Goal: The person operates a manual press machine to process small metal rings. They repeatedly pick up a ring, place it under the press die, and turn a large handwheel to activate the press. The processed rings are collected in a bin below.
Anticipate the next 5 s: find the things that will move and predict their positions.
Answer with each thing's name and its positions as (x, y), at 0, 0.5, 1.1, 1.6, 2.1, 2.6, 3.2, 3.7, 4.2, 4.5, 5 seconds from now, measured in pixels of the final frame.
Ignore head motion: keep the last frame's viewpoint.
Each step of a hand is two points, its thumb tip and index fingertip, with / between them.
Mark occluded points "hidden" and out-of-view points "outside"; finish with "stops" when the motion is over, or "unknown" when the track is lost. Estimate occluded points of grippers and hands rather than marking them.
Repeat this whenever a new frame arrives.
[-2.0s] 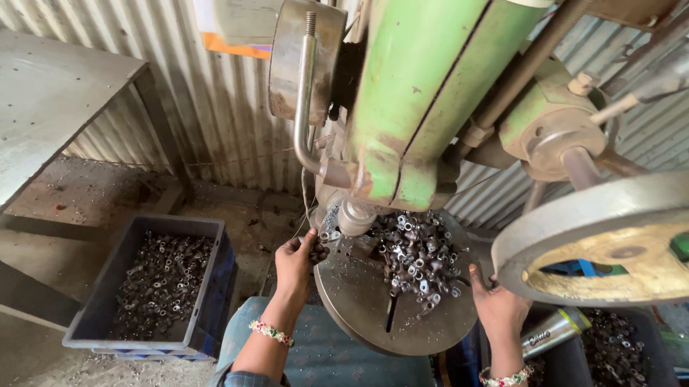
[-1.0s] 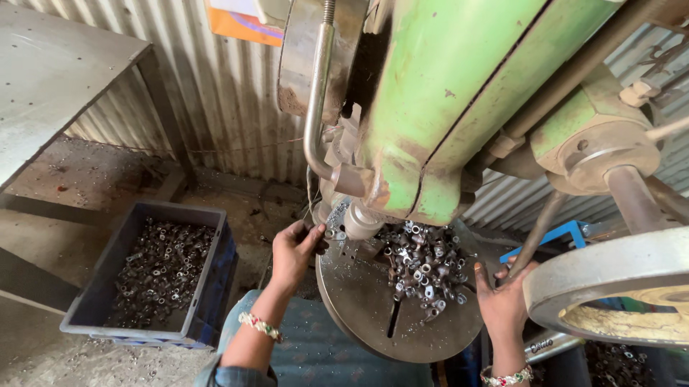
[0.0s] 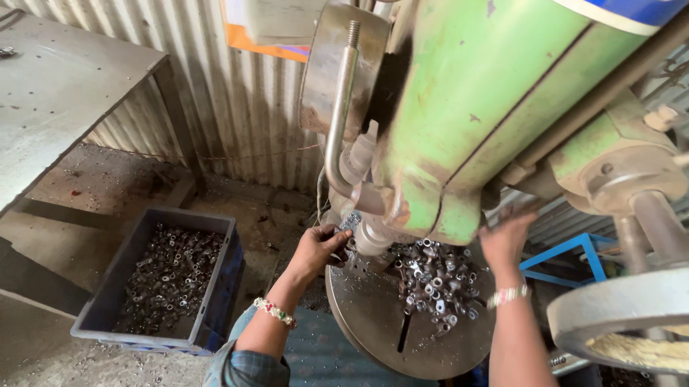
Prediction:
large handwheel with feed levers: (651, 328) (668, 275) (622, 235) (560, 230) (619, 250) (640, 269) (636, 306) (628, 271) (603, 242) (604, 251) (632, 274)
small metal ring part: (342, 239) (242, 219) hidden hidden hidden hidden hidden hidden hidden hidden hidden
small metal ring part: hidden hidden hidden (392, 284) (327, 245) (336, 238) (338, 241) (338, 237) (332, 239) (334, 236) (331, 241)
left hand: (353, 230)/(351, 241) (216, 216)/(230, 221) (415, 305)/(407, 278) (406, 300)/(387, 282) (334, 250)/(324, 236) (347, 237)/(343, 234) (344, 241)/(345, 235) (336, 235)/(338, 230) (334, 227)/(330, 239) (330, 229)/(323, 241) (332, 230)/(334, 241)
right hand: (475, 213)/(532, 187) (499, 292)/(527, 282) (492, 281)/(515, 289) (490, 281)/(524, 278) (493, 281)/(512, 296) (495, 281)/(520, 281) (478, 242)/(514, 236) (472, 232)/(515, 217) (484, 287)/(516, 291) (485, 288)/(511, 293) (488, 287)/(525, 283)

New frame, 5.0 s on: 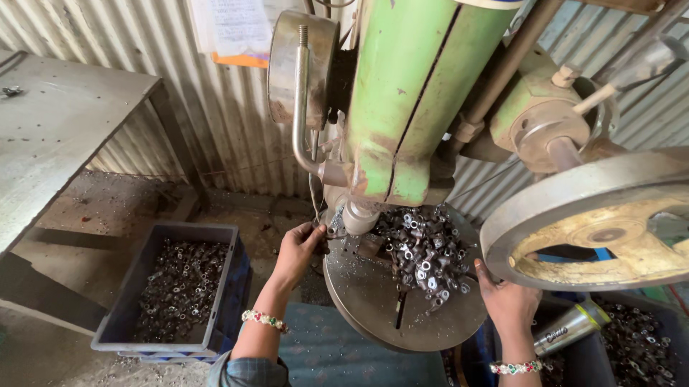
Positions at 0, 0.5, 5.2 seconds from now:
large handwheel with feed levers: (606, 233) (630, 246) (553, 178)
right hand: (477, 261)/(512, 254) (477, 262)/(506, 267) (489, 258)/(512, 257)

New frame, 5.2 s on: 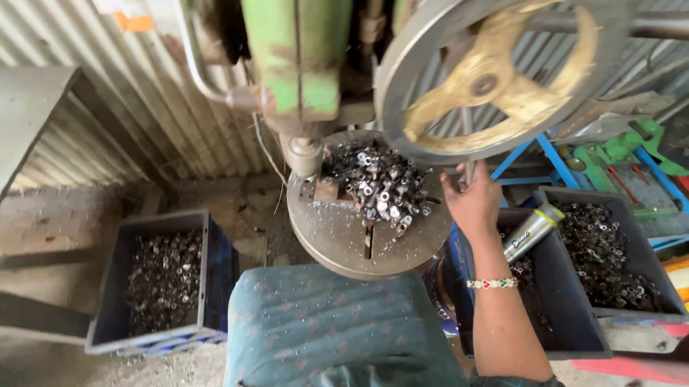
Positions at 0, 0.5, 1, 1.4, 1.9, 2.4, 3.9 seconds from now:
large handwheel with feed levers: (486, 84) (425, 106) (458, 116) (485, 124) (505, 128) (515, 147) (511, 160)
small metal ring part: hidden hidden hidden (278, 203) (284, 182) (285, 194) (272, 185)
right hand: (442, 175)/(462, 169) (437, 178)/(458, 168) (440, 181)/(462, 171) (442, 181)/(456, 184) (445, 182)/(456, 176) (442, 187)/(473, 160) (438, 139)/(448, 132)

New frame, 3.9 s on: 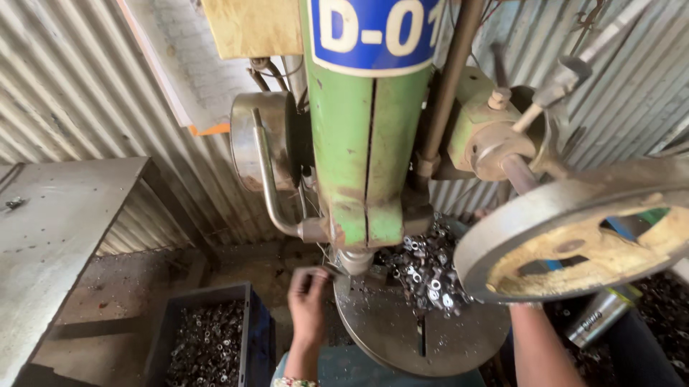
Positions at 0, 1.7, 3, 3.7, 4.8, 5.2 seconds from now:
large handwheel with feed levers: (572, 244) hidden (550, 171) (567, 196) (534, 220) (557, 232)
left hand: (314, 267)/(317, 270) (329, 261)/(331, 263) (418, 309)/(404, 302) (422, 316)/(403, 303) (322, 289)/(314, 278) (337, 282)/(329, 273)
right hand: (486, 219)/(496, 213) (477, 246)/(487, 231) (493, 257)/(521, 247) (497, 263)/(509, 256) (500, 270)/(512, 249) (496, 275)/(531, 236)

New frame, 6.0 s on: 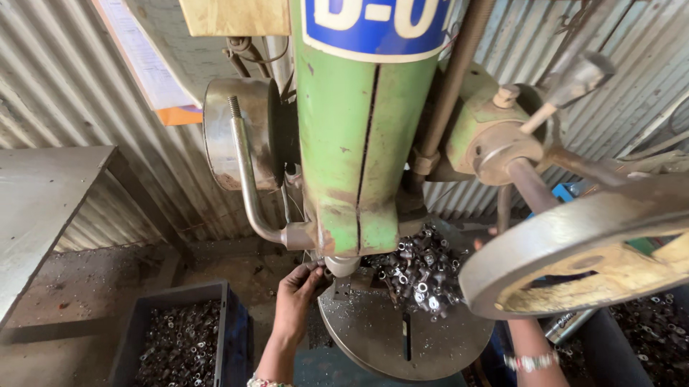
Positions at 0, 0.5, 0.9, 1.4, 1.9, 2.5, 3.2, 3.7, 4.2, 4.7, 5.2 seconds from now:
large handwheel with feed levers: (587, 260) (574, 264) (533, 227) (531, 235) (577, 290) (530, 222) (519, 207) (550, 181) (575, 196) (602, 215) (622, 269)
small metal ring part: (320, 270) (313, 266) (297, 271) (318, 268) (321, 276) (203, 299) hidden hidden hidden hidden hidden
small metal ring part: hidden hidden hidden hidden hidden hidden hidden hidden (305, 287) (317, 268) (324, 265)
left hand: (319, 271)/(325, 265) (322, 266)/(326, 267) (278, 261)/(283, 273) (310, 256)/(315, 269) (322, 256)/(329, 266) (175, 294)/(182, 304) (408, 297)/(411, 274) (407, 301)/(405, 275) (302, 293)/(301, 283) (311, 268)/(318, 262) (326, 270)/(334, 267)
right hand: (525, 243)/(497, 231) (450, 157)/(456, 142) (488, 255)/(490, 242) (486, 253)/(494, 247) (456, 180)/(456, 174) (505, 264)/(498, 251) (473, 258)/(492, 239) (469, 249)/(481, 246) (473, 248)/(489, 249) (474, 250)/(499, 240) (466, 244)/(492, 229)

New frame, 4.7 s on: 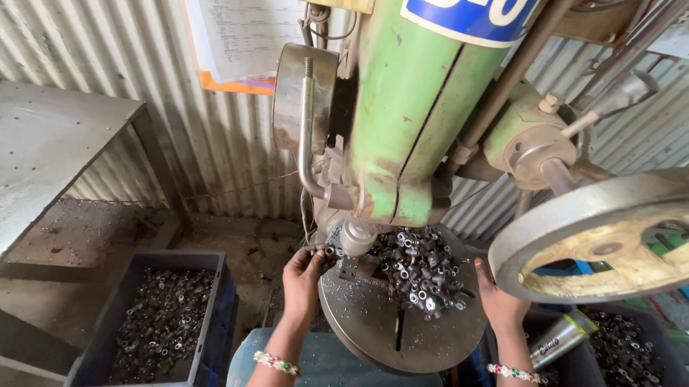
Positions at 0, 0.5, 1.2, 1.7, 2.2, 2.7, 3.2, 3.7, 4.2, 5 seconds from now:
large handwheel with feed levers: (605, 247) (617, 299) (585, 236) (567, 232) (598, 293) (566, 246) (572, 232) (513, 221) (537, 215) (595, 231)
small metal ring part: (324, 250) (331, 249) (285, 243) (330, 253) (332, 254) (259, 245) hidden hidden hidden hidden
left hand: (319, 249)/(327, 245) (332, 255)/(340, 253) (285, 241)/(286, 241) (324, 247)/(316, 258) (339, 239)/(338, 254) (241, 239)/(244, 246) (356, 322)/(356, 306) (411, 292)/(426, 267) (410, 309)/(407, 293) (321, 269)/(313, 253)
right hand: (476, 262)/(502, 256) (470, 254)/(498, 243) (467, 259)/(489, 254) (473, 276)/(488, 277) (441, 202)/(473, 188) (472, 271)/(503, 265) (472, 271)/(491, 253) (472, 272)/(484, 257) (472, 269)/(480, 268) (476, 264)/(493, 279)

